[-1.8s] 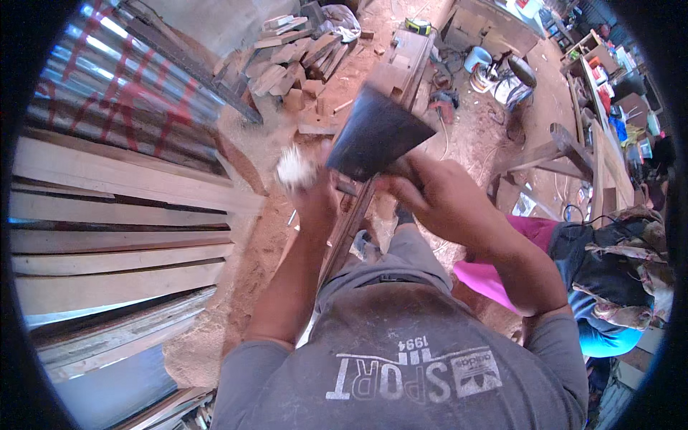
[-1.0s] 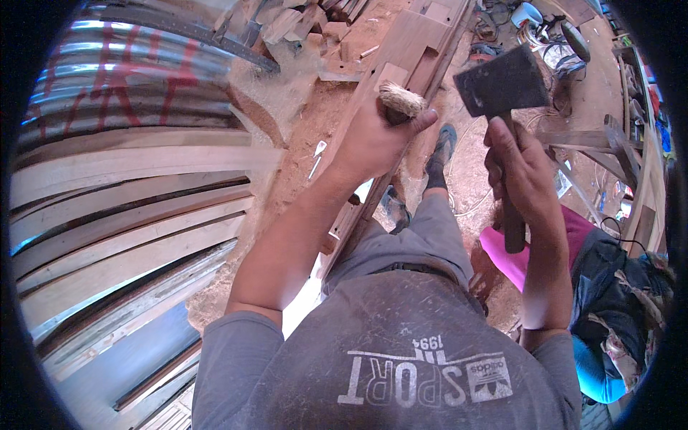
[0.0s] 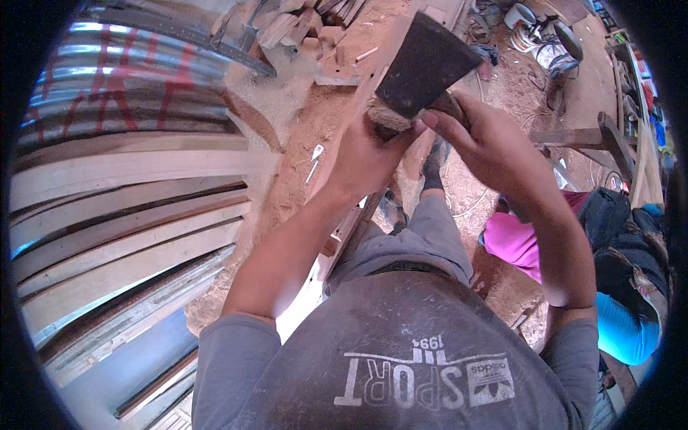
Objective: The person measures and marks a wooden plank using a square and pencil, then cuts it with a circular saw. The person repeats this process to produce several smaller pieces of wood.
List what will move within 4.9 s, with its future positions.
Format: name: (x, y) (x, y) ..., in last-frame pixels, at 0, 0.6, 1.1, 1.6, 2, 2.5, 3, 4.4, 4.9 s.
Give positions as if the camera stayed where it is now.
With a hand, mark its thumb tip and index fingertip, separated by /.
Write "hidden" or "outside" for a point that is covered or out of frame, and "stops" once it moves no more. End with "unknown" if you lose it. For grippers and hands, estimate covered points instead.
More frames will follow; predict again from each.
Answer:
hatchet with wooden handle: (435, 86) (475, 106) (504, 82) (470, 109) (467, 111) (450, 115) (350, 115) (407, 58) (357, 147)
chisel with frayed wooden handle: (387, 120) (337, 93) (381, 119) (332, 100) (349, 125) (336, 136) (335, 162) (351, 142) (347, 168)
left hand: (424, 123)/(410, 117) (399, 83)/(381, 88) (421, 119)/(404, 110) (394, 98)/(378, 95) (398, 120)/(382, 114) (380, 127)/(366, 107) (375, 146)/(363, 115) (390, 140)/(375, 117) (383, 151)/(369, 126)
right hand: (435, 99)/(445, 92) (461, 106)/(465, 132) (487, 83)/(479, 106) (457, 116)/(461, 139) (459, 118)/(461, 138) (438, 133)/(450, 152) (364, 160)/(379, 123) (392, 146)/(419, 125) (385, 159)/(416, 139)

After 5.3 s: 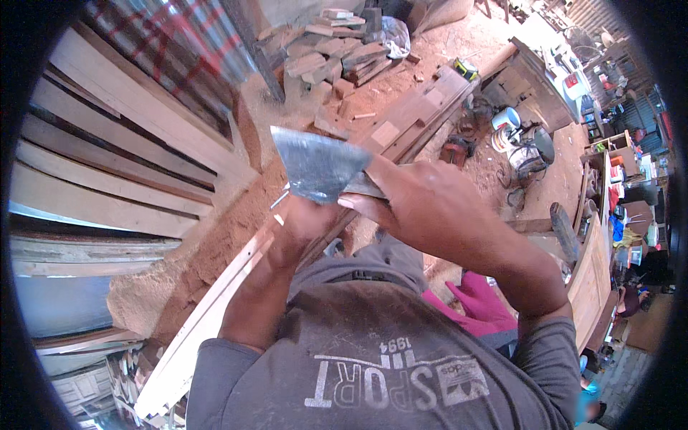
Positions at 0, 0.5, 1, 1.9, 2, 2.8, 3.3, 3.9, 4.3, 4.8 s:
hatchet with wooden handle: (339, 175) (368, 158) (412, 129) (439, 177) (438, 178) (434, 195) (372, 179) (437, 145) (423, 128) (439, 147)
chisel with frayed wooden handle: (312, 180) (282, 184) (319, 167) (323, 160) (323, 165) (336, 200) (301, 193) (353, 150) (363, 150) (349, 125)
left hand: (351, 197)/(347, 169) (318, 173)/(323, 167) (355, 169)/(352, 154) (360, 164)/(349, 166) (361, 164)/(350, 164) (373, 230)/(373, 183) (331, 190)/(325, 167) (386, 160)/(373, 152) (389, 156)/(377, 147) (371, 131)/(346, 116)
right hand: (354, 198)/(385, 180) (368, 203)/(392, 184) (394, 181)/(412, 164) (420, 194)/(418, 188) (421, 195)/(418, 190) (411, 223)/(414, 209) (360, 215)/(391, 203) (421, 161)/(420, 174) (409, 142)/(412, 152) (432, 154)/(439, 170)

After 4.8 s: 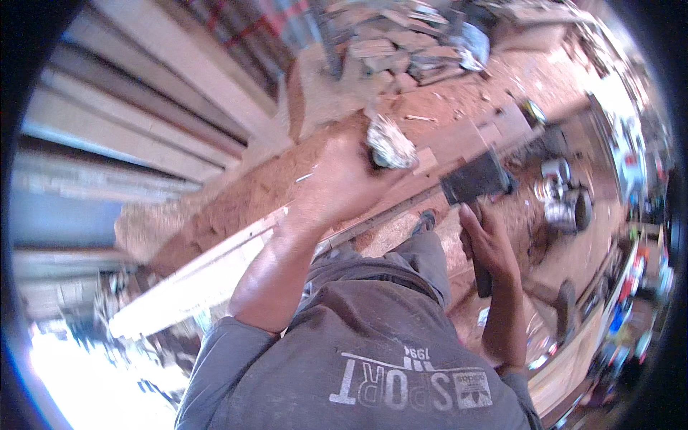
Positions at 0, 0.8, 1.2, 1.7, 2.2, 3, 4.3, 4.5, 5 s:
hatchet with wooden handle: (473, 199) (450, 239) (448, 230) (476, 224) (531, 189) (535, 127) (513, 112) (504, 114) (512, 126)
chisel with frayed wooden handle: (385, 148) (385, 269) (374, 260) (448, 251) (462, 224) (472, 221) hidden hidden (494, 115)
left hand: (405, 165)/(386, 136) (405, 271)/(381, 248) (396, 251)/(365, 227) (459, 255)/(443, 222) (463, 231)/(449, 192) (470, 231)/(459, 220) (335, 226)/(325, 227) (332, 227)/(322, 227) (359, 261)/(353, 253)
right hand: (463, 204)/(464, 221) (480, 253)/(485, 247) (481, 251)/(489, 245) (496, 251)/(499, 246) (518, 222)/(522, 220) (503, 147)/(509, 136) (501, 125)/(503, 124) (494, 127)/(499, 125) (495, 133)/(500, 134)

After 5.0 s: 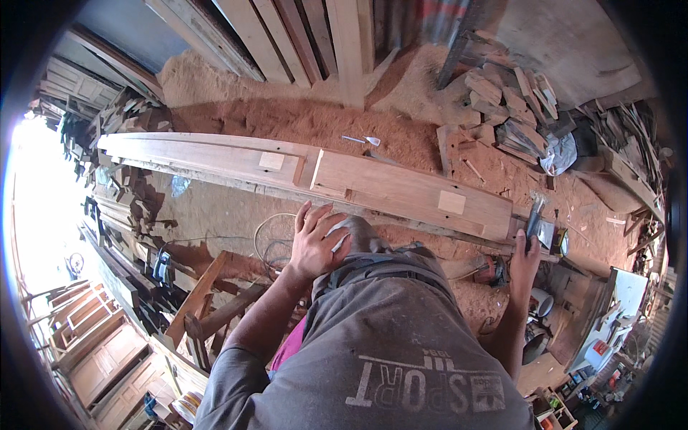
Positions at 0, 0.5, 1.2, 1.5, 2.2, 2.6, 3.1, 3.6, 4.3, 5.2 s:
chisel with frayed wooden handle: (533, 218) (516, 218) hidden hidden hidden hidden hidden (513, 223) stops
long notched wooden beam: (306, 170) (306, 170) (306, 170) (275, 160) (277, 161) (287, 169) (259, 174) (269, 167) (369, 185) (369, 185)
left hand: (345, 237)/(345, 226) (344, 231)/(343, 227) (282, 179)/(279, 138) (270, 189)/(276, 133) (258, 128)/(243, 137) (255, 135)/(240, 149) (223, 146)/(228, 141) (250, 119)/(249, 114) (374, 134)/(380, 129) (502, 255)/(507, 254)
right hand: (522, 231)/(525, 236) (518, 237)/(525, 223) (519, 217)/(528, 212) (497, 200)/(518, 194) (445, 235)/(464, 177) (456, 235)/(465, 184) (405, 231)/(420, 179) (422, 212)/(440, 199) (500, 349)/(496, 339) (455, 308)/(448, 306)

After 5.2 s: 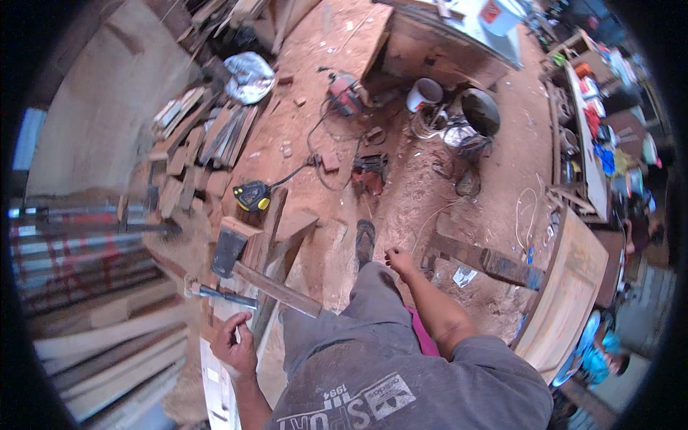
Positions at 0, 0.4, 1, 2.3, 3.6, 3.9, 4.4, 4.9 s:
thin wooden stick: hidden hidden hidden (336, 260) (336, 271) (250, 311) (217, 338) (206, 327)
left hand: (242, 321)/(241, 314) (265, 323)/(256, 320) (351, 286)/(348, 284) (365, 271)/(362, 274) (279, 379)/(276, 372) (234, 366)/(238, 364) (207, 368)/(203, 359) (212, 365)/(213, 357)
right hand: (386, 249)/(385, 254) (413, 244)/(415, 246) (354, 219)/(354, 214) (329, 244)/(321, 244) (338, 250)/(330, 240) (266, 261)/(271, 259) (235, 333)/(237, 328) (175, 326)/(180, 322)

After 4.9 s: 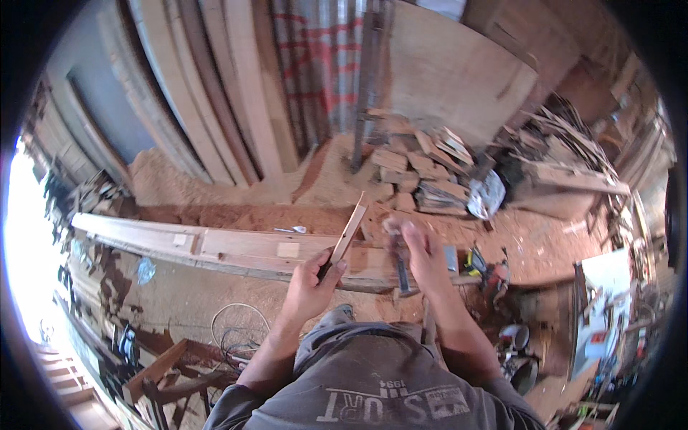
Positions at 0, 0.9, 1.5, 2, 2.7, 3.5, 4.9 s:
thin wooden stick: (344, 239) (329, 261) hidden hidden (299, 254) (299, 254) hidden
left hand: (344, 263)/(345, 260) (323, 275)/(330, 258) (303, 254)/(306, 241) (375, 297)/(379, 291) (369, 303)/(375, 291) (318, 279)/(320, 271) (230, 247)/(229, 239)
right hand: (404, 228)/(392, 227) (505, 290)/(493, 297) (460, 284)/(460, 283) (422, 334)/(424, 337) (460, 301)/(459, 306) (459, 274)/(459, 271) (299, 242)/(299, 239)

